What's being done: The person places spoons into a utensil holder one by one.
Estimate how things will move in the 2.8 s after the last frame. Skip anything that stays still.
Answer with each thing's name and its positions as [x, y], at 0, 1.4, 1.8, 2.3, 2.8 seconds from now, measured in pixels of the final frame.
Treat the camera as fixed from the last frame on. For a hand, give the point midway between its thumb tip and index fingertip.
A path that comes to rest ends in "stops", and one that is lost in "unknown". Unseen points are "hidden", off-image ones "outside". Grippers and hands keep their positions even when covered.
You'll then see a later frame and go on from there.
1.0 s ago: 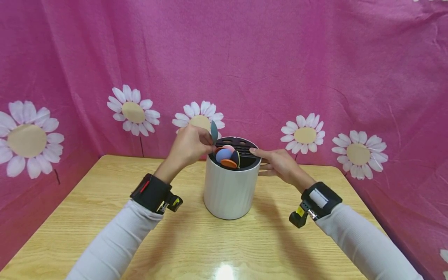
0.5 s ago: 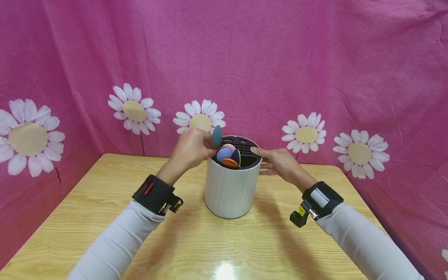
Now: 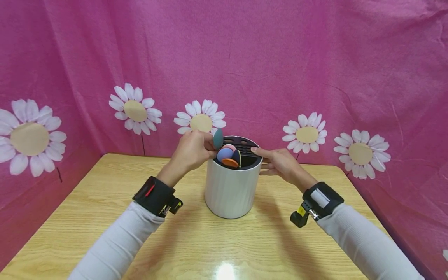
teal spoon: [218, 140] [227, 158] stops

